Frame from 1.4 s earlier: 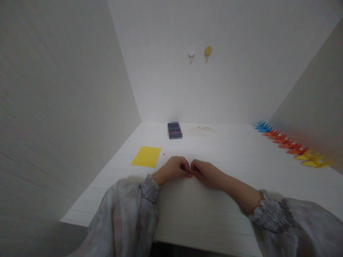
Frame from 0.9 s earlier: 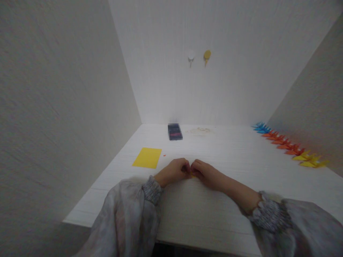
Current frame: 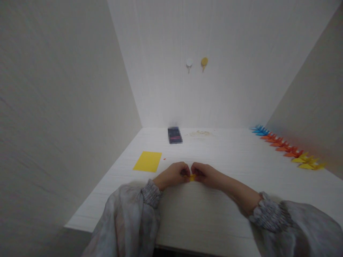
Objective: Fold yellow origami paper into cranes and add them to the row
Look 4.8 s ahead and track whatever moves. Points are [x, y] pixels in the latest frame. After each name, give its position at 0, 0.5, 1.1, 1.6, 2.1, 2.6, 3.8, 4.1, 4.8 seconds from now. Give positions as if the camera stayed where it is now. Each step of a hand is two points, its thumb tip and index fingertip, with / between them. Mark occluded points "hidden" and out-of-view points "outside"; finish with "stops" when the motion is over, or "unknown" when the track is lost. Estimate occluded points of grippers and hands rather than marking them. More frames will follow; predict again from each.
partly folded yellow paper crane: [192, 178] [191, 178] [190, 179] [195, 174] [195, 161] [195, 162] [194, 163] [194, 161] [195, 160]
left hand: [188, 181]/[190, 176] [187, 182]/[190, 175] [188, 181]/[192, 173] [194, 178]/[194, 171] [195, 164]/[192, 160] [195, 163]/[191, 158] [195, 165]/[190, 161] [195, 164]/[190, 162] [196, 164]/[194, 162]
right hand: [198, 178]/[195, 176] [198, 178]/[192, 173] [196, 180]/[192, 182] [193, 176]/[195, 174] [196, 164]/[199, 157] [198, 163]/[196, 154] [197, 164]/[198, 162] stops

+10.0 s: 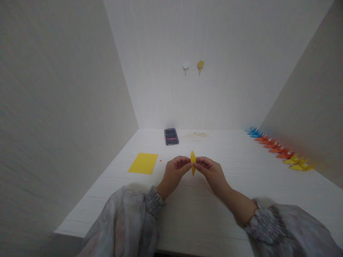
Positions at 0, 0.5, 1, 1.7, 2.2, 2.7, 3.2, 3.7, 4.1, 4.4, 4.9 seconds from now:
right hand: [194, 164]/[194, 161] [194, 164]/[193, 164] [194, 165]/[193, 164] [195, 164]/[194, 162] [194, 163]/[194, 164] [194, 165]/[195, 167] [193, 169]/[191, 168] [195, 165]/[195, 164] [195, 167]/[194, 165] [195, 166]/[193, 166] [194, 168]/[195, 168]

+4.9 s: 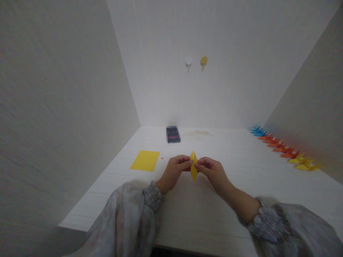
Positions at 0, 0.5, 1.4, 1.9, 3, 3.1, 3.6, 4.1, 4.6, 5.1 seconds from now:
partly folded yellow paper crane: [194, 166] [194, 165] [196, 165] [195, 164] [195, 166] [195, 166] [194, 168] [195, 173] [193, 174] [190, 159]
left hand: [194, 162]/[194, 162] [195, 163]/[192, 162] [193, 160]/[195, 161] [194, 161]/[192, 162] [194, 162]/[188, 156] [194, 162]/[188, 156] [194, 164]/[188, 156] [194, 162]/[192, 165] [188, 154]/[189, 168] [190, 157]/[188, 161]
right hand: [195, 165]/[196, 166] [195, 164]/[198, 161] [197, 164]/[198, 163] [196, 161]/[195, 163] [195, 161]/[199, 162] [195, 161]/[200, 161] [196, 163]/[203, 159] [194, 164]/[202, 160] [192, 168]/[198, 161] [193, 164]/[194, 160]

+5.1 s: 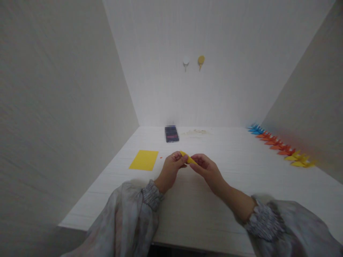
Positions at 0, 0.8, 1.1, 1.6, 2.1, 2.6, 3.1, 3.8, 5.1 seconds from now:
left hand: [188, 156]/[187, 160] [187, 156]/[188, 159] [188, 157]/[189, 160] [194, 162]/[196, 162] [194, 163]/[193, 164] [192, 161]/[191, 160] [194, 164]/[192, 160] [194, 164]/[190, 162] [194, 161]/[188, 157]
right hand: [191, 163]/[192, 159] [196, 167]/[183, 160] [193, 169]/[184, 163] [197, 166]/[192, 166] [196, 163]/[196, 166] [195, 163]/[195, 166] [196, 162]/[197, 163] [193, 163]/[196, 165] [193, 167]/[196, 160]

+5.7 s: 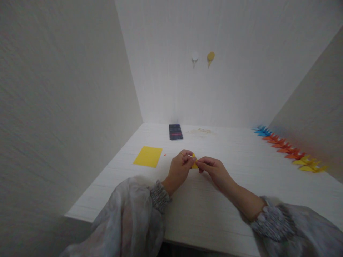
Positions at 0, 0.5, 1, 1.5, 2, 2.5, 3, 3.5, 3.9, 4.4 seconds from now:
partly folded yellow paper crane: [194, 162] [195, 162] [198, 156] [198, 157] [196, 155] [199, 156] [201, 156] [202, 156] [201, 155] [199, 155]
left hand: [196, 158]/[193, 156] [197, 158]/[193, 158] [199, 162]/[195, 157] [198, 160]/[196, 159] [195, 157]/[195, 158] [196, 158]/[195, 159] [196, 155]/[198, 159] [201, 163]/[198, 158] stops
right hand: [197, 162]/[196, 167] [198, 162]/[197, 167] [198, 160]/[200, 162] [198, 162]/[200, 165] [199, 161]/[197, 161] [198, 162]/[197, 158] [198, 162]/[197, 158] [201, 161]/[199, 157] [200, 161]/[199, 158] [200, 160]/[202, 157]

